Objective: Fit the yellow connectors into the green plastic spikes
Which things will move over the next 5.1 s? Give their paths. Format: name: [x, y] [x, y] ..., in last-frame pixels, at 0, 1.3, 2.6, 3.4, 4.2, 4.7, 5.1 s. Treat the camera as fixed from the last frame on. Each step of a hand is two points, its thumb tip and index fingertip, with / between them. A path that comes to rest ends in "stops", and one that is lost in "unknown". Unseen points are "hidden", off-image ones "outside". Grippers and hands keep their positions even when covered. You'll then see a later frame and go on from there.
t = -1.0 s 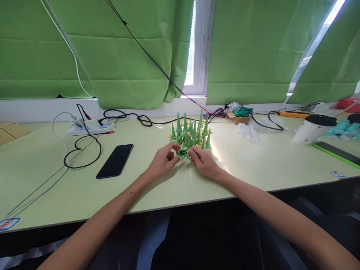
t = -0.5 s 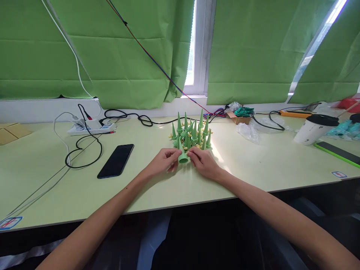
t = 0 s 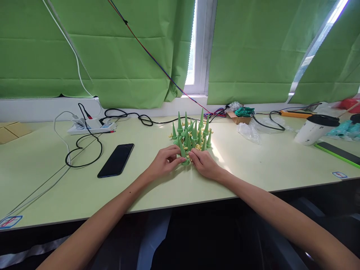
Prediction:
green plastic spike: hidden [186, 157] [187, 151] [185, 156] [185, 153] [186, 150] [186, 157]

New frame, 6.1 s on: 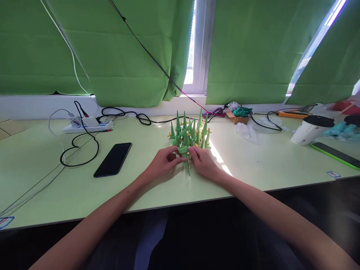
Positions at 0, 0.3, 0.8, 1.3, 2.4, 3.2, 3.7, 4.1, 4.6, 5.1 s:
green plastic spike: [185, 157] [184, 157] [172, 152] [165, 157] [176, 170] stops
yellow connector: [188, 152] [188, 152] [179, 148] [171, 152] [181, 162] stops
left hand: [187, 159]/[182, 160] [187, 158]/[183, 157] [175, 147]/[172, 143] [166, 150]/[164, 149] [176, 152]/[174, 151] [179, 153]/[179, 156] [179, 151]/[179, 155] [177, 148]/[175, 153] [182, 157]/[179, 156] [181, 154]/[180, 155]
right hand: [189, 148]/[194, 159] [188, 148]/[194, 159] [183, 155]/[182, 161] [178, 163]/[170, 163] [183, 156]/[182, 157] [185, 152]/[183, 153] [182, 154]/[182, 152] [185, 150]/[186, 151] stops

